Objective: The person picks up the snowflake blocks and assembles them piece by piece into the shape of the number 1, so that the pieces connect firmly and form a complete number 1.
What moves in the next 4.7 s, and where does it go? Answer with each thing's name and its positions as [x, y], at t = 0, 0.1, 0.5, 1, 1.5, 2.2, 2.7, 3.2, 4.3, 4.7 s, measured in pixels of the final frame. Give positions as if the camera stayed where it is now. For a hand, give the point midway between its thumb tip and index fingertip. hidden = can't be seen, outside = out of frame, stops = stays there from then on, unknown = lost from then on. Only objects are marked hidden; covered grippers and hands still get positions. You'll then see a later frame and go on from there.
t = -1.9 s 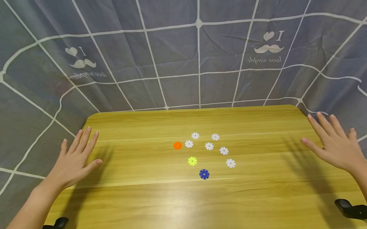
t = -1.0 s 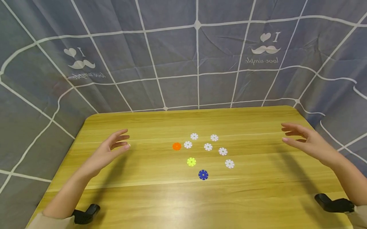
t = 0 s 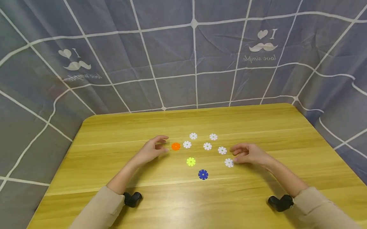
orange snowflake block: [175, 146] [175, 146] [175, 146] [176, 147] [178, 148] [178, 153] [186, 154] [192, 156] [192, 157] [190, 159]
white snowflake block: [229, 163] [229, 163] [229, 163] [228, 162] [228, 162] [221, 158] [210, 150] [203, 149] [200, 150] [197, 151]
left hand: [166, 144] [169, 144] [175, 146] [175, 148] [176, 148] [178, 152] [185, 153] [190, 154] stops
right hand: [231, 156] [230, 157] [227, 161] [226, 163] [226, 164] [218, 158] [209, 150] [202, 149] [199, 151] [196, 153]

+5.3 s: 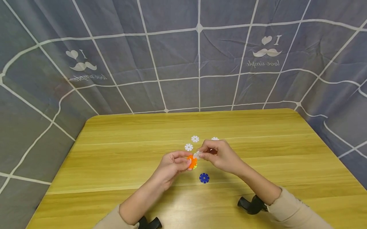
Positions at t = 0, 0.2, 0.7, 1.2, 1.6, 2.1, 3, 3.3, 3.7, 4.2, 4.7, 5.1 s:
orange snowflake block: [191, 162] [191, 164] [194, 160] [192, 163] [189, 166] [191, 170] [188, 169] [188, 167] stops
white snowflake block: [223, 154] [223, 154] [223, 154] [223, 154] [223, 154] [223, 154] [223, 154] [223, 154] [223, 154] [221, 153] [219, 151] [213, 147]
right hand: [197, 158] [196, 160] [197, 153] [196, 156] [194, 159] [198, 158] [223, 153] [221, 154] [220, 155] [218, 156] [215, 155] [210, 149]

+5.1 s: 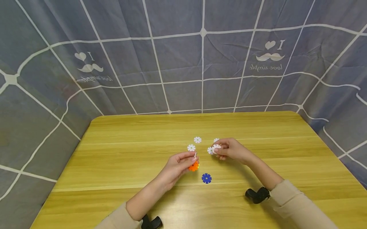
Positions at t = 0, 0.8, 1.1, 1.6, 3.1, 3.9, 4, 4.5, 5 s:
white snowflake block: [216, 148] [205, 146] [202, 147] [200, 149] [198, 147] [196, 148] stops
right hand: [212, 150] [203, 146] [200, 146] [198, 148] [197, 144] [196, 145] [196, 146] stops

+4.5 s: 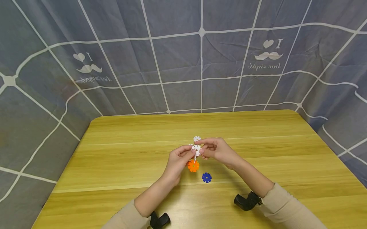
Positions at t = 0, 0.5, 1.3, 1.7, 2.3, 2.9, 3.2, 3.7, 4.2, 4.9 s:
blue snowflake block: [206, 177] [206, 177] [206, 177] [206, 177] [205, 177] [205, 176] [205, 176] [204, 166] [203, 147] [200, 144]
right hand: [197, 148] [197, 148] [202, 161] [204, 171] [203, 180] [202, 179] [201, 178] [200, 166] [202, 146] [199, 143]

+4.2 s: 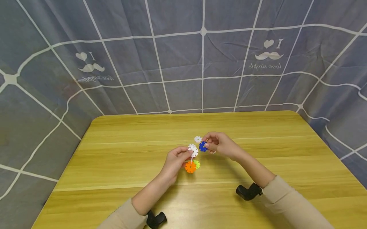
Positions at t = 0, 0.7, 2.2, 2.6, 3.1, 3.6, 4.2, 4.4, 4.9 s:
orange snowflake block: [190, 167] [193, 169] [195, 168] [194, 169] [197, 165] [196, 168] [197, 172] [195, 172] [192, 171]
white snowflake block: [192, 159] [195, 161] [196, 161] [195, 161] [199, 157] [197, 160] [198, 164] [196, 164] [192, 163]
white snowflake block: [193, 151] [197, 153] [197, 154] [197, 154] [200, 150] [200, 152] [200, 156] [198, 156] [193, 155]
blue snowflake block: [204, 146] [200, 143] [198, 145] [198, 147] [200, 142] [200, 144] [200, 146] [198, 146] [193, 145]
left hand: [191, 152] [194, 153] [195, 153] [195, 154] [197, 149] [197, 145] [199, 147] [197, 146] [192, 145]
right hand: [202, 145] [199, 142] [195, 144] [194, 145] [197, 139] [198, 141] [197, 145] [199, 144] [219, 135]

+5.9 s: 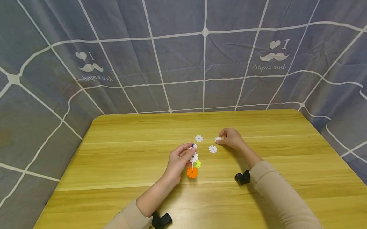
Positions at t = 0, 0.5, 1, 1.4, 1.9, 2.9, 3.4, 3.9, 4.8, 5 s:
orange snowflake block: [192, 172] [193, 174] [192, 176] [192, 177] [191, 177] [188, 177] [191, 178] [197, 178] stops
white snowflake block: [193, 165] [194, 167] [193, 169] [193, 169] [192, 169] [191, 170] [192, 170] [197, 170] stops
blue snowflake block: [193, 146] [194, 148] [194, 150] [194, 150] [195, 151] [196, 153] stops
white snowflake block: [219, 139] [218, 140] [216, 141] [209, 141] [199, 145] [196, 147] stops
right hand: [217, 140] [216, 142] [214, 140] [207, 139] [199, 142] [195, 144] [195, 145] stops

